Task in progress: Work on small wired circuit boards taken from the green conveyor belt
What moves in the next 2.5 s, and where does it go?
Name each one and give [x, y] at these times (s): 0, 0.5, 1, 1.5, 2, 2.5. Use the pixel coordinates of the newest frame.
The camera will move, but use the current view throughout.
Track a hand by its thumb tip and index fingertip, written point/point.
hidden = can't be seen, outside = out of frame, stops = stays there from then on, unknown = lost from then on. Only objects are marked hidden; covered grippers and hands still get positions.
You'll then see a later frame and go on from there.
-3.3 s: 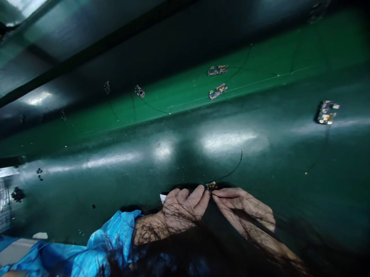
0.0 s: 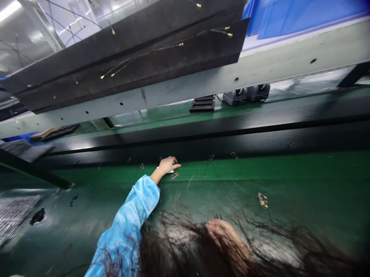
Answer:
small circuit board with black wire: [175, 175] [186, 196] [207, 237] [206, 233] [223, 225] [233, 224]
small circuit board with black wire: [207, 166] [207, 166] [207, 166] [204, 198] [200, 248] [203, 252]
white sheet of small black stickers: [171, 172] [174, 176] [174, 202] [158, 178] [185, 256] [176, 255]
black tweezers: hidden hidden hidden [247, 248] [235, 241] [228, 265]
left hand: [178, 167]/[176, 163] [184, 170]/[183, 169] [200, 219]/[204, 215] [172, 176]/[170, 176] [202, 249]/[205, 251] [199, 254]/[200, 248]

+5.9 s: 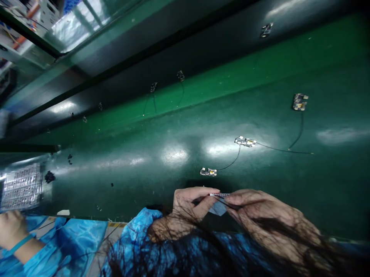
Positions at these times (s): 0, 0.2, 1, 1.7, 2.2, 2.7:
white sheet of small black stickers: [219, 204] [219, 204] [196, 197] [171, 179] stops
black tweezers: [249, 215] [249, 214] [265, 182] hidden hidden [243, 183]
left hand: [215, 197]/[221, 193] [216, 198]/[222, 193] [199, 184]/[201, 185] [202, 177]/[209, 176] stops
right hand: [245, 216]/[242, 221] [240, 213]/[244, 219] [236, 179]/[246, 183] unknown

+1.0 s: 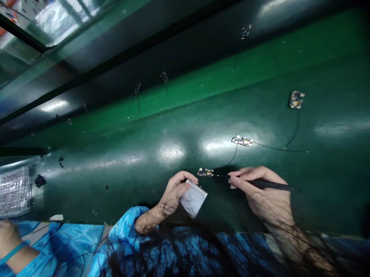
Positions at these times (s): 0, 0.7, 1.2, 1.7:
white sheet of small black stickers: [194, 199] [168, 180] stops
black tweezers: [263, 184] hidden hidden [240, 184]
left hand: [196, 186]/[198, 186] [199, 178]/[206, 177] stops

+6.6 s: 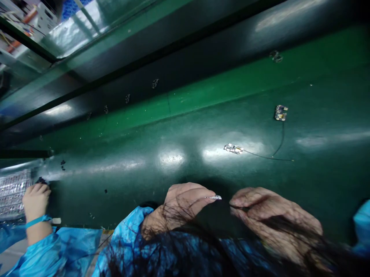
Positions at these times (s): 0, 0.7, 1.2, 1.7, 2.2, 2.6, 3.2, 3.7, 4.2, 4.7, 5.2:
small circuit board with black wire: [234, 148] [234, 148] [214, 159] [208, 168] [207, 167] [207, 167] [207, 165] stops
white sheet of small black stickers: hidden [195, 173] [179, 163] [168, 178] stops
black tweezers: [271, 222] [311, 184] [284, 176] [242, 174] [239, 176] [237, 175] [237, 174] [237, 173] [238, 175] stops
right hand: [240, 215]/[254, 221] [281, 177]/[291, 182] [257, 168]/[265, 172] [218, 171]/[225, 174] [216, 173]/[221, 175] [215, 172]/[220, 175] [215, 170]/[220, 174] [214, 168]/[220, 174] unknown

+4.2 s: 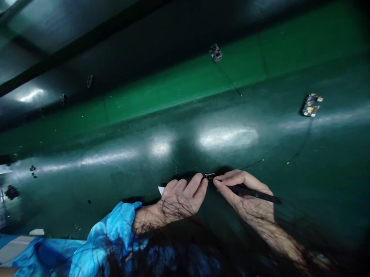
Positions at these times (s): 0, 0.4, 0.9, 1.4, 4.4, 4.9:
small circuit board with black wire: [209, 176] [209, 176] [210, 176] [211, 178] [67, 98] [67, 98]
white sheet of small black stickers: [161, 190] [161, 190] [161, 189] [161, 188] [204, 203] [210, 216]
black tweezers: [248, 192] [248, 192] [249, 193] [259, 193] [248, 222] [254, 233]
left hand: [194, 188]/[204, 180] [194, 187]/[205, 181] [195, 186]/[205, 182] [200, 185]/[206, 180] [208, 204]/[206, 188] [220, 219]/[225, 212]

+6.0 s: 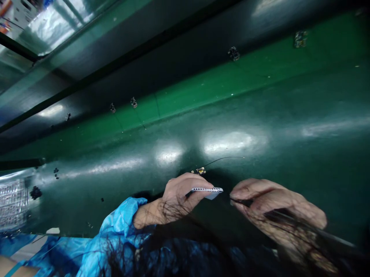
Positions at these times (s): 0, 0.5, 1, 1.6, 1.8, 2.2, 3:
white sheet of small black stickers: [209, 192] [210, 193] [207, 193] [187, 186] hidden hidden hidden
black tweezers: [280, 216] [281, 215] [284, 212] [241, 180] [236, 181] stops
left hand: [209, 193]/[216, 190] [208, 193]/[218, 191] [210, 190]/[213, 187] [207, 188]/[202, 176] [207, 186]/[203, 179] [202, 186]/[203, 185] [203, 187]/[203, 187]
right hand: [273, 215]/[255, 216] [293, 214]/[256, 214] [243, 207]/[256, 212] [220, 182]/[231, 182] [218, 185]/[228, 184] stops

